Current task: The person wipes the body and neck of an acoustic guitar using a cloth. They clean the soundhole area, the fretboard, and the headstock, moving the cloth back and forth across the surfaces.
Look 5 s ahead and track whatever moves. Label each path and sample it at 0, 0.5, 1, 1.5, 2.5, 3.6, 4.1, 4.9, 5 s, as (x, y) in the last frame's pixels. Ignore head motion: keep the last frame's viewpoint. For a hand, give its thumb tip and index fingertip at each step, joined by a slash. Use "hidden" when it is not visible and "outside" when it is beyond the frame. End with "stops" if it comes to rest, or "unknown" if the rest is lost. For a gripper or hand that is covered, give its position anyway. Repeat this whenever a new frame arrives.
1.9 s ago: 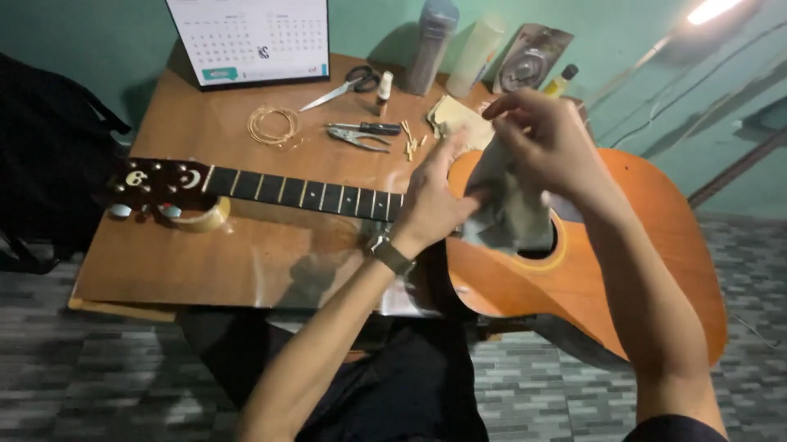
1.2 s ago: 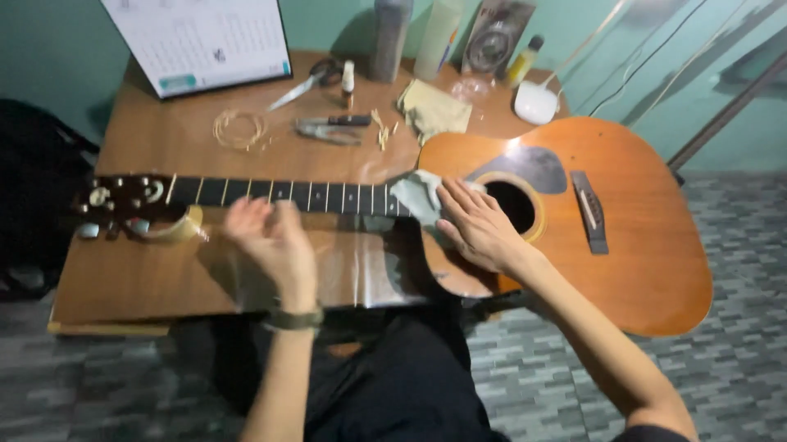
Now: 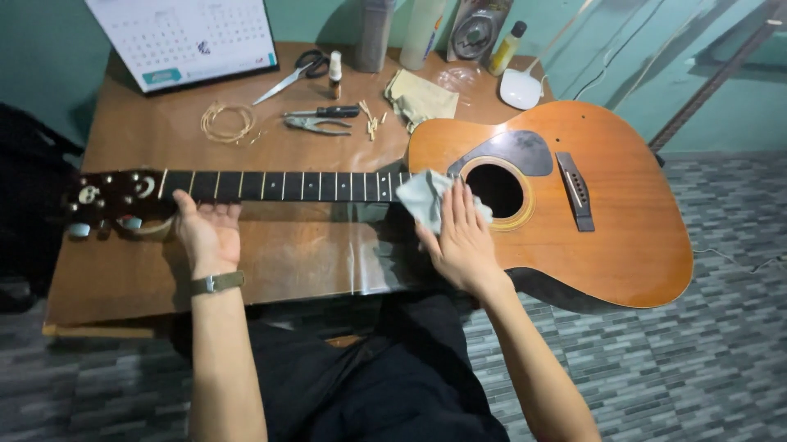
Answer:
acoustic guitar: (430, 188) (413, 190) (411, 183) (417, 185) (414, 192) (403, 196) (431, 191) stops
light blue-gray cloth: (433, 199) (314, 174) (316, 176) (204, 171) (172, 167) (79, 192) (59, 207) (101, 214) (100, 209)
left hand: (182, 194)/(196, 190) (123, 212)/(173, 204) (125, 206)/(172, 204) (122, 194)/(161, 203) (126, 217)/(172, 188) (168, 202)/(176, 212) (222, 200)/(218, 190) (217, 193)/(210, 189) (217, 194)/(210, 191)
right hand: (418, 229)/(448, 194) (243, 210)/(255, 165) (312, 216)/(318, 166) (128, 211)/(135, 167) (189, 185)/(150, 171) (76, 184)/(71, 185) (75, 194)/(73, 188) (131, 209)/(115, 210) (127, 202)/(106, 204)

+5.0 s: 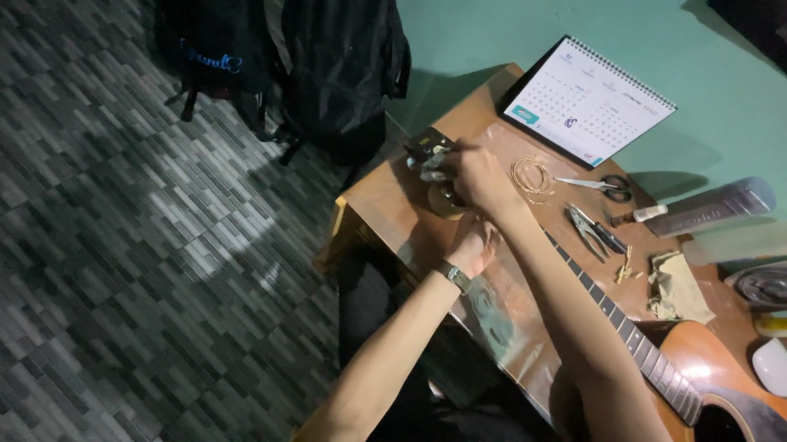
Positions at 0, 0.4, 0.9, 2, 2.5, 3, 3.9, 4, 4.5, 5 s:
acoustic guitar: (670, 381) (657, 372) (670, 367) (686, 385) (676, 383) (669, 364) (662, 367) (662, 367) (670, 375) (659, 369)
light blue-gray cloth: (435, 166) (433, 156) (471, 173) (480, 158) (472, 171) (457, 151) (410, 146) (404, 140) (459, 151) (480, 185)
roll of clear tape: (445, 201) (445, 201) (445, 201) (443, 181) (437, 188) (433, 183) stops
left hand: (491, 216)/(490, 210) (487, 206)/(480, 195) (498, 200)/(498, 196) (464, 198)/(426, 172) (456, 196)/(412, 168) (515, 222)/(506, 202) (514, 221)/(504, 206) (509, 222)/(501, 211) (522, 217)/(501, 203) (480, 208)/(484, 197)
right hand: (454, 176)/(440, 166) (445, 165)/(439, 163) (481, 191)/(468, 178) (485, 191)/(481, 160) (481, 201)/(475, 172) (472, 170)/(458, 161) (420, 142)/(417, 138) (408, 134)/(403, 135) (465, 154)/(460, 147) (486, 190)/(490, 177)

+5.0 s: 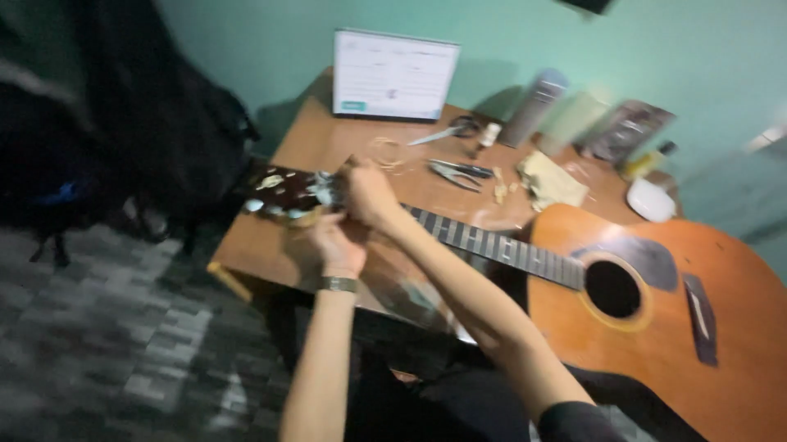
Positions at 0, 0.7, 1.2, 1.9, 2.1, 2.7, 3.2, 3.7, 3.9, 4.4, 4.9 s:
acoustic guitar: (551, 266) (543, 261) (532, 261) (547, 259) (546, 263) (551, 263) (545, 260) stops
light blue-gray cloth: (327, 188) (452, 232) (548, 259) (581, 306) (538, 299) (556, 324) (673, 376) (682, 331) (672, 371) (551, 213) (398, 220)
left hand: (341, 208)/(343, 195) (328, 180)/(340, 179) (400, 213)/(409, 209) (379, 203)/(425, 201) (380, 204)/(429, 203) (388, 206)/(429, 201) (386, 207)/(423, 199) (377, 210)/(414, 195) (370, 208)/(402, 208) (370, 205)/(408, 204) (345, 212)/(383, 202)
right hand: (335, 190)/(332, 177) (468, 254)/(470, 245) (554, 267)/(558, 255) (526, 306)/(555, 285) (484, 282)/(529, 275) (518, 336)/(551, 299) (609, 362)/(647, 336) (633, 325)/(653, 301) (630, 371)/(645, 338) (569, 199)/(561, 195) (397, 242)/(384, 219)

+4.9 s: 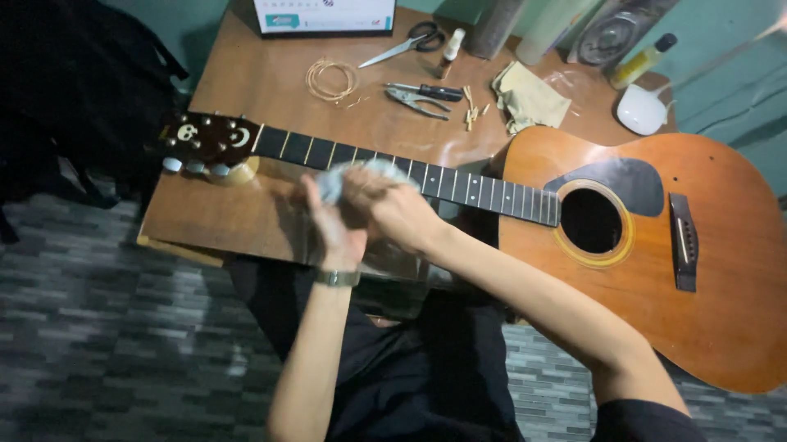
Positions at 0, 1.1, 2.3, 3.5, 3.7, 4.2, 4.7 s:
light blue-gray cloth: (363, 180) (432, 268) (492, 178) (533, 217) (573, 169) (589, 161) (616, 170)
left hand: (299, 177)/(344, 158) (444, 265)/(421, 269) (319, 153)/(279, 165) (321, 153)/(282, 157) (323, 155)/(284, 160) (319, 157)/(283, 161) (320, 157)/(290, 154)
right hand: (364, 205)/(346, 181) (463, 246)/(456, 245) (449, 188)/(467, 157) (502, 237)/(531, 203) (556, 172)/(580, 154) (558, 164)/(570, 141) (576, 159)/(609, 140)

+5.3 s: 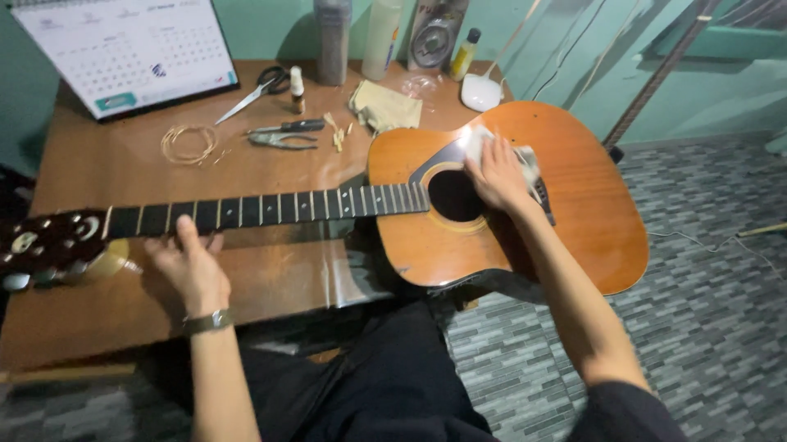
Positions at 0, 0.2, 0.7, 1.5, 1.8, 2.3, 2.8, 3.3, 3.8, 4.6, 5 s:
light blue-gray cloth: (502, 160) (501, 134) (510, 180) (490, 198) (469, 198) (552, 251) (601, 258) (567, 246) (587, 212) (543, 118) (494, 127)
right hand: (465, 161)/(486, 141) (461, 122)/(474, 109) (493, 199)/(496, 174) (478, 210)/(483, 176) (442, 206)/(468, 181) (527, 252)/(552, 233) (580, 244)/(612, 245) (546, 245)/(568, 221) (571, 208)/(574, 184) (523, 110)/(538, 106) (465, 117)/(476, 104)

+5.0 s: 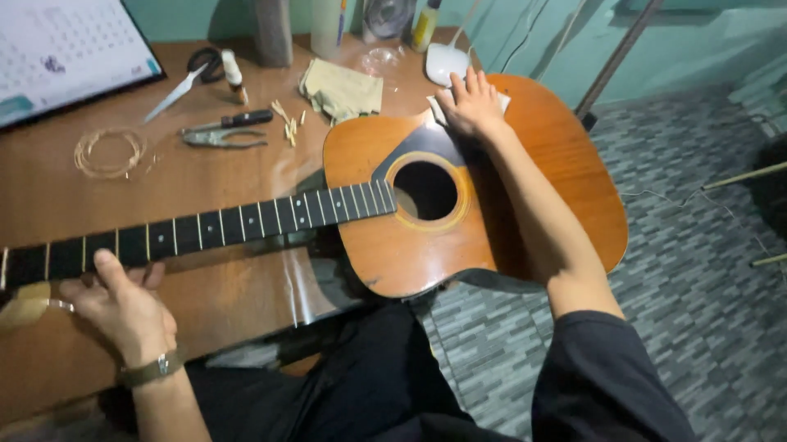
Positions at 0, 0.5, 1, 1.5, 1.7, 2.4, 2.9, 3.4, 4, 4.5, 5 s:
light blue-gray cloth: (467, 106) (503, 244) (446, 171) (502, 160) (473, 124) (366, 160) (344, 195) (381, 67) (303, 71) (329, 110) (358, 154)
large beige cloth: (341, 91) (341, 91) (341, 91) (341, 91) (341, 91) (341, 91) (341, 91) (341, 91) (321, 18) (387, 115) (384, 19)
small beige cloth scrap: hidden hidden hidden hidden hidden hidden hidden hidden (199, 95) (177, 134) (177, 134)
left hand: (95, 255)/(89, 261) (94, 253)/(84, 257) (96, 249)/(80, 249) (100, 250)/(91, 257) (98, 251)/(89, 257) (101, 246)/(54, 269) (98, 244)/(57, 266) (100, 257)/(87, 256) (100, 256)/(87, 258) (113, 246)/(64, 273) (363, 126)/(345, 90)
right hand: (435, 96)/(447, 79) (481, 260)/(494, 215) (428, 172)/(441, 138) (485, 161)/(502, 134) (447, 118)/(465, 97) (336, 184)/(339, 149) (323, 213)/(314, 175) (374, 51)/(376, 37) (341, 8)/(340, 6) (392, 107)/(402, 71) (387, 40)/(381, 35)

